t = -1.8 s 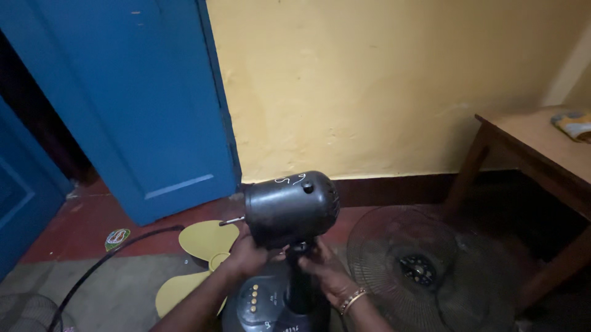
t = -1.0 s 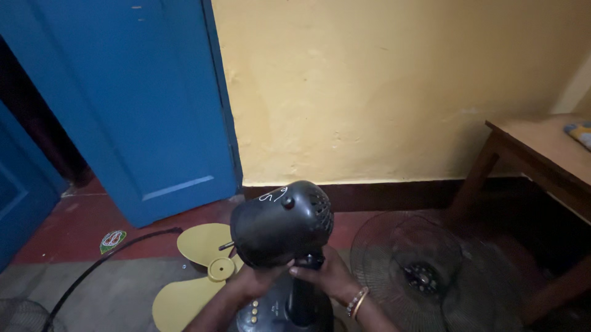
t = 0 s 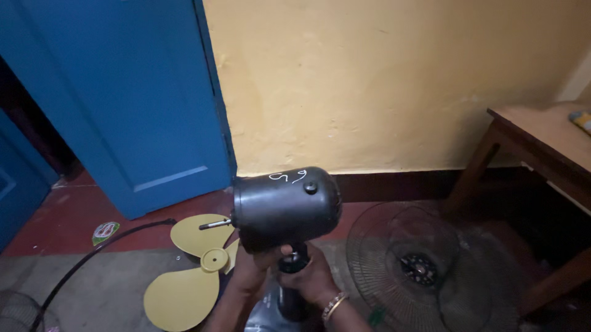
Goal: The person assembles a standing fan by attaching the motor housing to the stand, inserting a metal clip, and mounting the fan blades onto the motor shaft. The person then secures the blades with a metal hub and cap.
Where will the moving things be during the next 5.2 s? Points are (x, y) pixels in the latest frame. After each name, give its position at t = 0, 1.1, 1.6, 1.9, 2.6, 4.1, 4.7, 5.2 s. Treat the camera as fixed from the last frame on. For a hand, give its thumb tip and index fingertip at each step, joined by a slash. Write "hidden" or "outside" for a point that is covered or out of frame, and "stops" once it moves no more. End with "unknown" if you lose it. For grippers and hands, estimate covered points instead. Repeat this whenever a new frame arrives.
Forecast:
black fan motor housing: (286, 206) (277, 202) (245, 205) (252, 210) (262, 215) (284, 199) (277, 200) (274, 207)
black fan stand with round base: (291, 299) (290, 299) (301, 282) (293, 290) (288, 301) (291, 303) (292, 307) (283, 321)
left hand: (290, 249)/(280, 219) (276, 246)/(275, 216) (239, 242)/(255, 218) (237, 226)/(262, 219) (258, 245)/(267, 227) (280, 246)/(277, 214) (274, 247)/(273, 213) (213, 228)/(249, 198)
right hand: (276, 274)/(282, 253) (280, 291)/(289, 256) (287, 277)/(301, 247) (291, 281)/(308, 246) (291, 293)/(303, 258) (280, 295)/(298, 257) (300, 266)/(305, 246) (287, 277)/(302, 260)

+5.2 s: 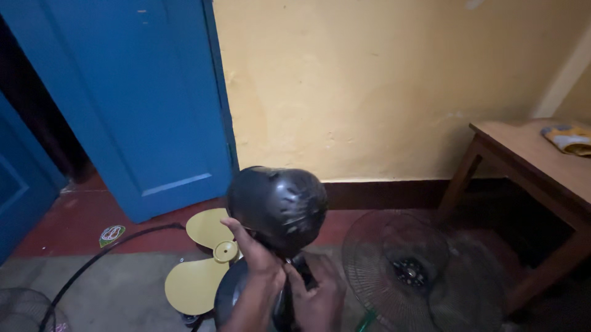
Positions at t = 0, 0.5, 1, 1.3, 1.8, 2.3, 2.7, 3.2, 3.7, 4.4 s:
black fan motor housing: (277, 207) (245, 216) (238, 217) (245, 214) (289, 203) (279, 201) (291, 200) (284, 200) (298, 210) (284, 199)
black fan stand with round base: (284, 304) (291, 298) (292, 303) (283, 305) (291, 304) (296, 307) (286, 311) (302, 307) (292, 312) (292, 307)
left hand: (225, 223)/(255, 199) (259, 209)/(294, 206) (264, 214)/(290, 205) (258, 216)/(283, 210) (242, 229)/(266, 206) (284, 240)/(278, 211) (291, 242)/(286, 215) (287, 240)/(275, 209) (300, 253)/(273, 212) (298, 238)/(261, 206)
right hand: (288, 267)/(301, 252) (284, 284)/(301, 254) (284, 283)/(301, 249) (281, 274)/(291, 249) (307, 261)/(308, 248) (309, 272)/(322, 240) (282, 293)/(301, 254) (302, 295)/(303, 248) (312, 298)/(309, 260) (310, 259)/(313, 258)

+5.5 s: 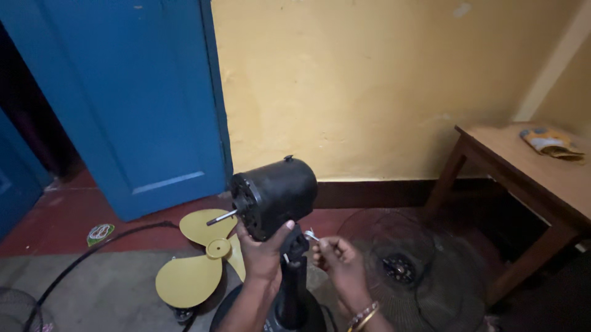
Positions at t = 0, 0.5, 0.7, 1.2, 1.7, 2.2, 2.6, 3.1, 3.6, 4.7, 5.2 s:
black fan motor housing: (274, 195) (272, 192) (274, 196) (276, 195) (275, 194) (276, 194) (279, 195) (280, 196) (282, 196) (285, 197) (287, 199)
metal spring clip: (310, 235) (302, 242) (297, 245) (298, 244) (297, 243) (296, 243) (297, 240) (291, 247) (287, 253) (294, 256) (295, 253)
left hand: (293, 224)/(253, 198) (291, 223)/(250, 201) (293, 225)/(252, 203) (294, 227)/(260, 204) (293, 227)/(258, 204) (293, 226)/(261, 206) (295, 229)/(262, 205) (295, 227)/(265, 209) (294, 224)/(267, 211) (297, 225)/(269, 212) (297, 220)/(283, 212)
right hand: (323, 242)/(317, 244) (306, 260)/(307, 260) (299, 261)/(301, 260) (295, 260)/(299, 261) (293, 254)/(300, 237) (294, 248)/(301, 255) (297, 247)/(302, 242) (295, 254)/(301, 246) (299, 257)/(297, 250) (302, 257)/(295, 243) (300, 260)/(298, 243)

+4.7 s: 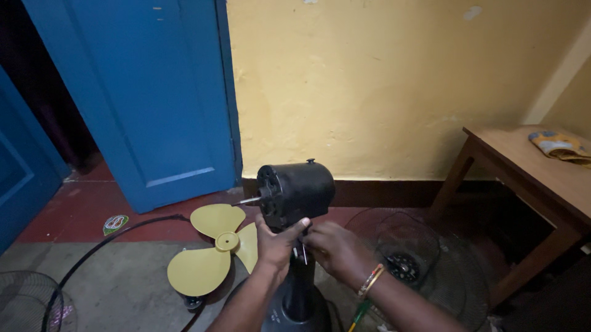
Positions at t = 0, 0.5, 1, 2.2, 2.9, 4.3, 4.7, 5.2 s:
metal spring clip: (304, 251) (305, 248) (316, 245) (313, 243) stops
left hand: (307, 221)/(280, 208) (307, 216)/(293, 209) (306, 216)/(296, 211) (304, 216)/(288, 216) (311, 221)/(292, 217) (309, 221)/(288, 221) (310, 221)/(290, 221) (313, 224)/(309, 219)
right hand: (311, 253)/(305, 239) (310, 255)/(308, 239) (318, 249)/(316, 238) (311, 251)/(314, 239) (309, 252)/(313, 239) (314, 256)/(313, 245) (316, 252)/(313, 244) (320, 239)/(321, 237)

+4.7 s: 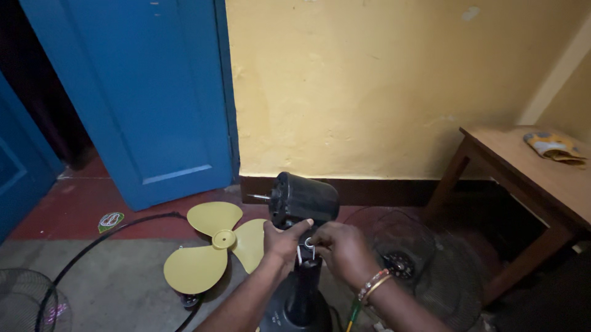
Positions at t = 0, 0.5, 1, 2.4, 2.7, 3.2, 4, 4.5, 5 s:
black fan motor housing: (304, 200) (305, 200) (308, 203) (315, 201) (317, 200) (315, 198) (312, 200) (311, 200) (304, 195)
metal spring clip: (309, 243) (311, 245) (314, 248) (316, 252) (317, 253) (318, 252) (319, 254) (318, 251) (312, 247)
left hand: (310, 221)/(289, 221) (313, 223)/(308, 219) (316, 226)/(311, 222) (320, 229)/(299, 219) (321, 229)/(302, 221) (319, 229)/(298, 220) (319, 229)/(297, 221) (318, 227)/(296, 220) (314, 225)/(293, 211)
right hand: (316, 252)/(313, 244) (320, 238)/(320, 237) (322, 246)/(321, 239) (319, 254)/(323, 245) (319, 258)/(325, 253) (332, 265)/(333, 260) (331, 270)/(330, 267) (331, 268)/(331, 256) (329, 263)/(326, 251)

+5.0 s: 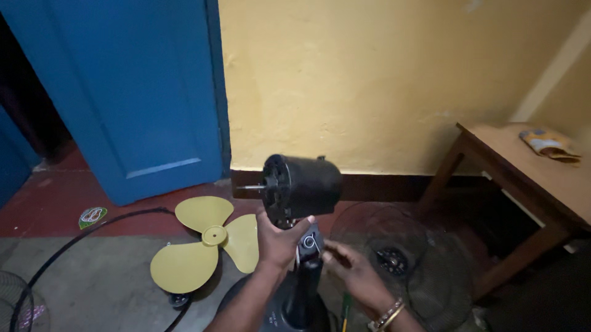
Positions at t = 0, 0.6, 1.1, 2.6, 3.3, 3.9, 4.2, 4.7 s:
black fan motor housing: (301, 187) (296, 185) (309, 191) (315, 185) (307, 186) (301, 188) (290, 181) (299, 186)
black fan stand with round base: (303, 295) (302, 283) (303, 282) (301, 280) (300, 278) (291, 278) (291, 278) (298, 278)
left hand: (312, 219)/(289, 205) (312, 221)/(269, 196) (316, 229)/(279, 202) (316, 221)/(284, 192) (315, 223)/(277, 194) (309, 226)/(274, 198) (304, 222)/(258, 188) (309, 228)/(276, 197)
right hand: (326, 259)/(323, 246) (304, 266)/(319, 241) (306, 267)/(317, 241) (326, 266)/(322, 236) (310, 264)/(316, 237) (289, 259)/(296, 227) stops

